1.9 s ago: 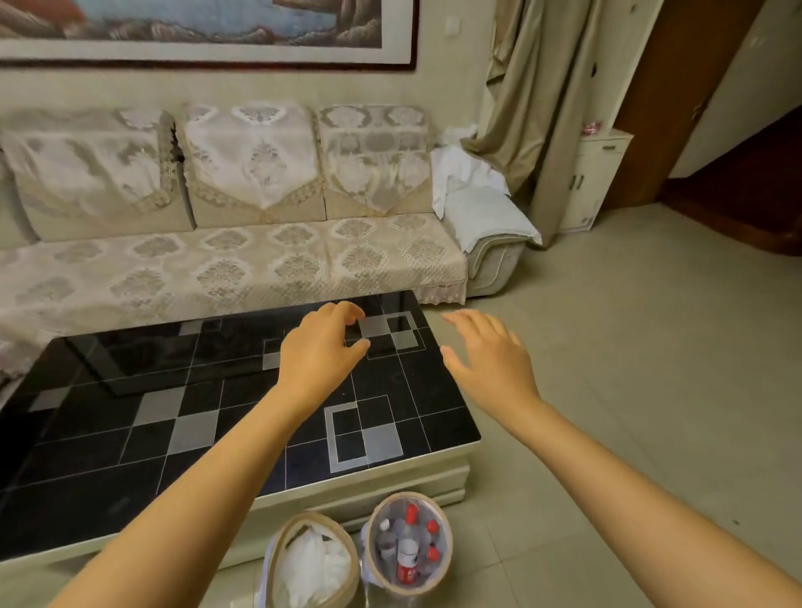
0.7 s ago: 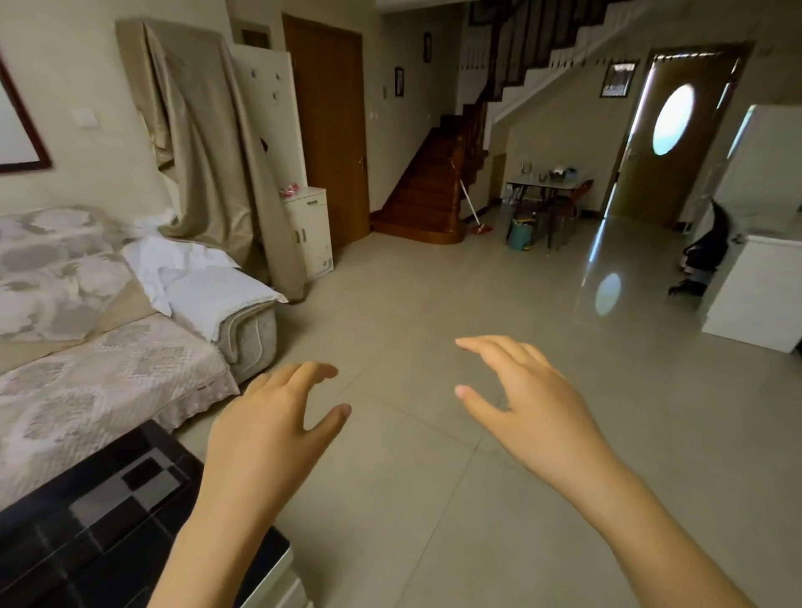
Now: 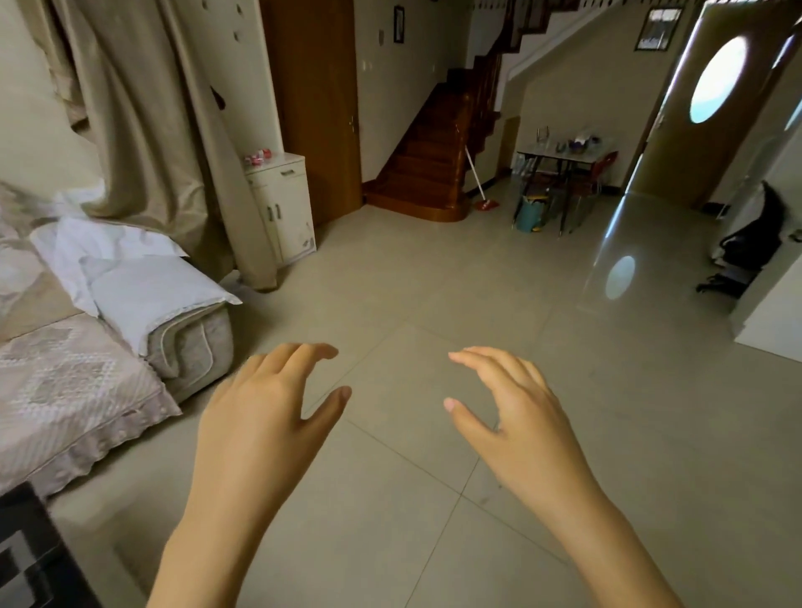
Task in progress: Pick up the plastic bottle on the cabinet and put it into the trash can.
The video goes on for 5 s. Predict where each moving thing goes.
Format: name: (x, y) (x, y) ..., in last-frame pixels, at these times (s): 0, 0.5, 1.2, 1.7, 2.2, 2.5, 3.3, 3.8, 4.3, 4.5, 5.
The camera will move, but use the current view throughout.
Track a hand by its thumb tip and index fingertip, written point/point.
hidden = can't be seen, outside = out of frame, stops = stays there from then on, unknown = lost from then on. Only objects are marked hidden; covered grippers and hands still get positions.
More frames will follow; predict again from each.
left hand: (352, 390)/(338, 354) (391, 250)/(384, 238) (380, 191)/(373, 185) (379, 163)/(374, 159) (368, 154)/(361, 151) (349, 155)/(342, 154) (308, 136)/(301, 133) (284, 137)/(276, 137) (263, 140)/(256, 139) (258, 144)/(247, 144) (258, 155)/(242, 154)
right hand: (450, 401)/(446, 355) (437, 248)/(433, 238) (413, 181)/(408, 179) (401, 151)/(399, 148) (387, 141)/(383, 136) (366, 140)/(363, 136) (320, 128)/(316, 126) (294, 128)/(289, 126) (271, 130)/(267, 128) (265, 137)/(260, 135) (259, 153)/(251, 150)

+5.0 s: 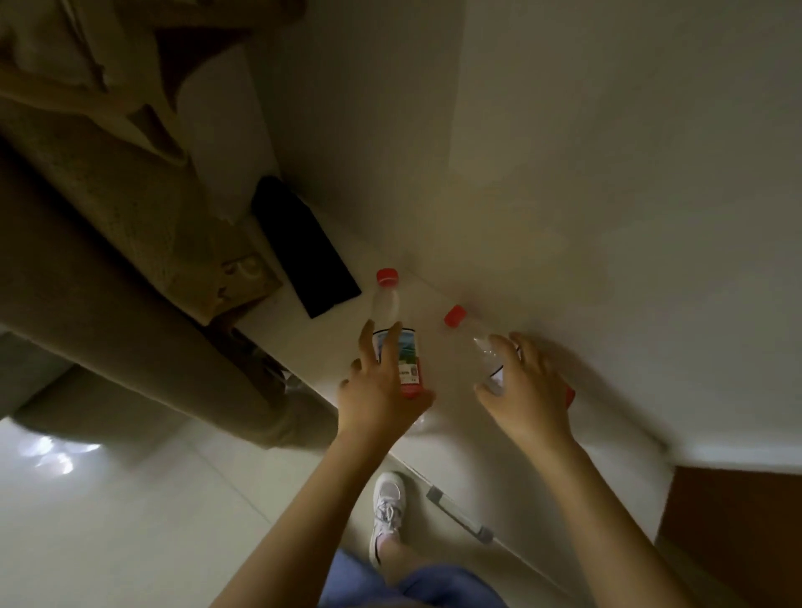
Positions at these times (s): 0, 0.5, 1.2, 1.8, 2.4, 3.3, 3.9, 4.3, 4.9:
clear red-capped plastic bottle with landscape picture label: (396, 351) (389, 361) outside hidden hidden hidden hidden hidden hidden
clear red-capped plastic bottle with red and white label: (509, 365) (487, 369) (273, 508) hidden hidden hidden hidden hidden hidden
left hand: (436, 392)/(397, 321) (421, 397)/(355, 334) outside unknown
right hand: (479, 386)/(488, 342) (476, 395)/(481, 325) (192, 561)/(219, 423) unknown

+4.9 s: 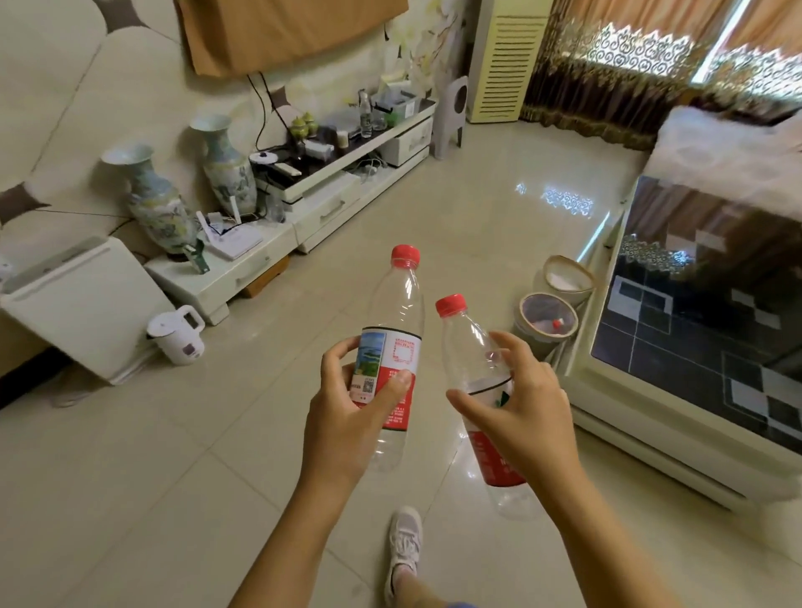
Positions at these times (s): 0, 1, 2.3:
clear red-capped plastic bottle with landscape picture label: (388, 359) (511, 151) (573, 260)
clear red-capped plastic bottle with red and white label: (485, 404) (548, 180) (580, 265)
left hand: (404, 380)/(363, 339) (518, 151)/(504, 147) (572, 262)/(585, 258)
right hand: (447, 395)/(486, 332) (531, 174)/(562, 159) (574, 263)/(594, 265)

